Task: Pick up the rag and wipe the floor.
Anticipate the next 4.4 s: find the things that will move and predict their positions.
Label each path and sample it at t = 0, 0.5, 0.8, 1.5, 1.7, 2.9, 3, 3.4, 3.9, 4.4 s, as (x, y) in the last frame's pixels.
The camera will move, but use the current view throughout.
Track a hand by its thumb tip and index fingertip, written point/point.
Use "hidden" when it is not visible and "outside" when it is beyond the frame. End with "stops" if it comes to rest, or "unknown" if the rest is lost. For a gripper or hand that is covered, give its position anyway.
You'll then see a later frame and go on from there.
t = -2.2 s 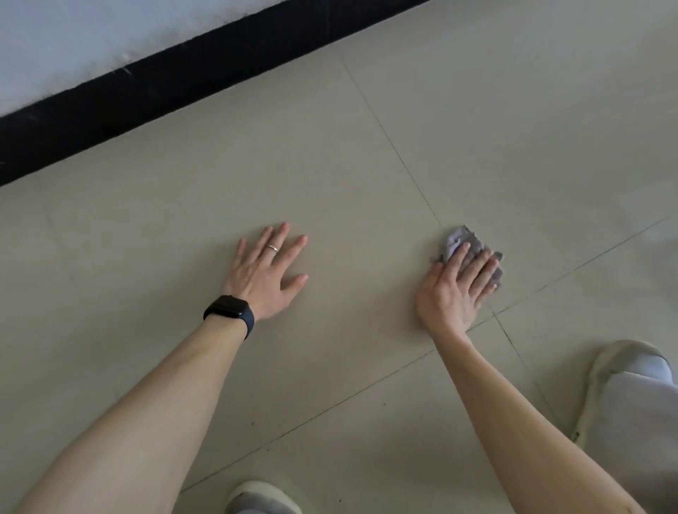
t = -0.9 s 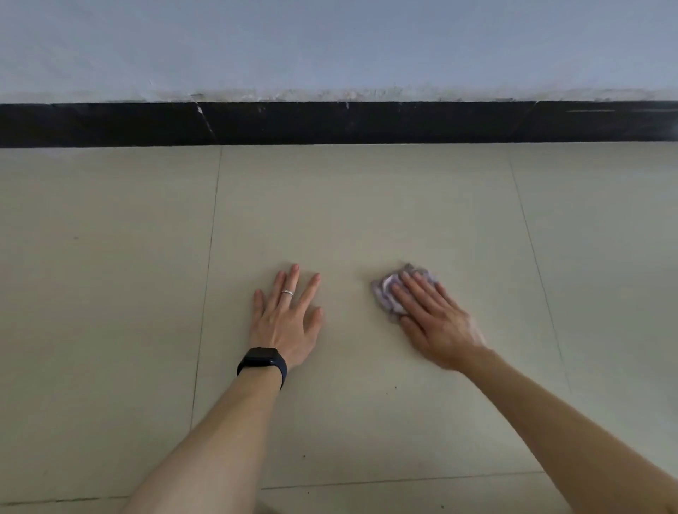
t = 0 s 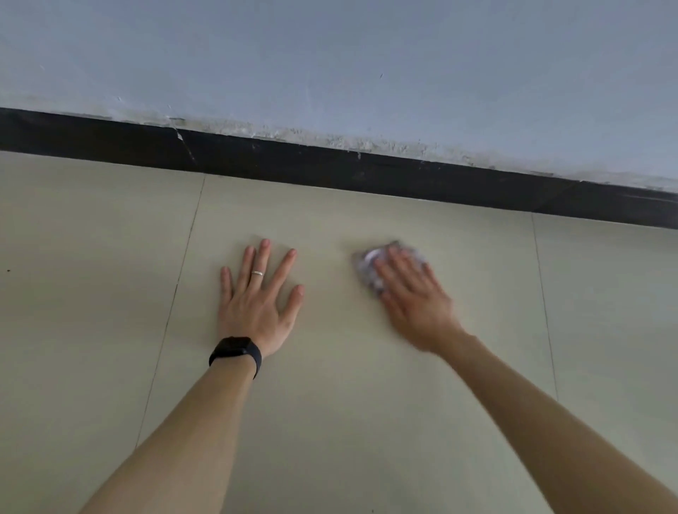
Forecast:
small grey-lilac rag: (389, 266) (336, 256) (393, 335) outside (491, 488) (265, 400) (196, 447) (208, 308) (144, 243) (136, 324)
left hand: (296, 287)/(287, 250) (295, 283)/(287, 246) (294, 280)/(288, 244) (293, 417)/(294, 373) (287, 439)/(289, 395) (137, 463)/(137, 415) (119, 440)/(115, 393) (97, 383)/(76, 342) (101, 377)/(74, 338) (94, 375)/(68, 336)
right hand: (389, 287)/(384, 255) (340, 282)/(330, 251) (373, 367)/(382, 330) outside (467, 509)/(486, 470) (247, 433)/(247, 387) (207, 489)/(180, 454) (197, 336)/(193, 297) (130, 269)/(134, 231) (139, 361)/(123, 325)

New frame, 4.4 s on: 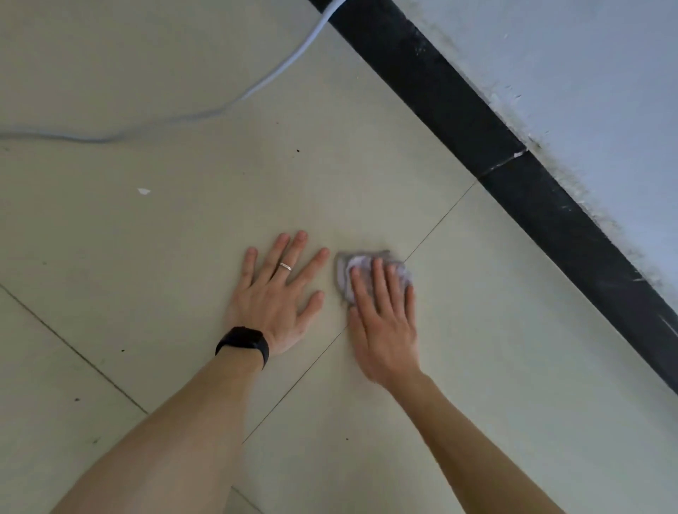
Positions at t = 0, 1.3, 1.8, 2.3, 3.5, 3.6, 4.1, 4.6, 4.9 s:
small grey-lilac rag: (373, 277) (355, 356) (287, 290) (209, 260) (408, 136) (398, 137) (347, 166) (246, 222) (210, 351)
left hand: (317, 291)/(319, 247) (182, 373)/(174, 323) (133, 333)/(128, 288) (119, 305)/(127, 273) (263, 255)/(257, 208) (262, 255)/(258, 208) (264, 250)/(258, 204) (176, 292)/(183, 255) (156, 370)/(164, 326)
right hand: (356, 307)/(361, 269) (324, 376)/(344, 337) (258, 313)/(272, 274) (195, 288)/(190, 246) (383, 149)/(401, 123) (369, 151)/(387, 124) (329, 186)/(339, 151) (227, 254)/(226, 212) (189, 395)/(173, 354)

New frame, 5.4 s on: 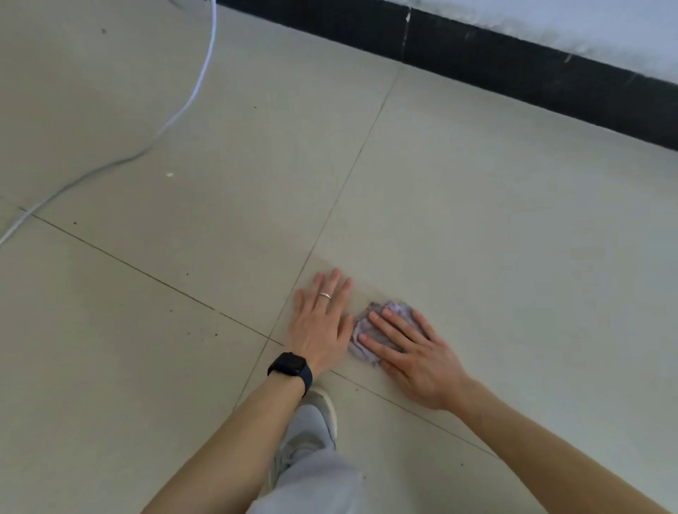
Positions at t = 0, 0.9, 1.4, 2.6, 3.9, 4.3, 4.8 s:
small grey-lilac rag: (383, 331) outside hidden hidden hidden hidden hidden
left hand: (348, 314)/(347, 282) outside/(528, 447) unknown
right hand: (383, 358)/(365, 331) outside unknown

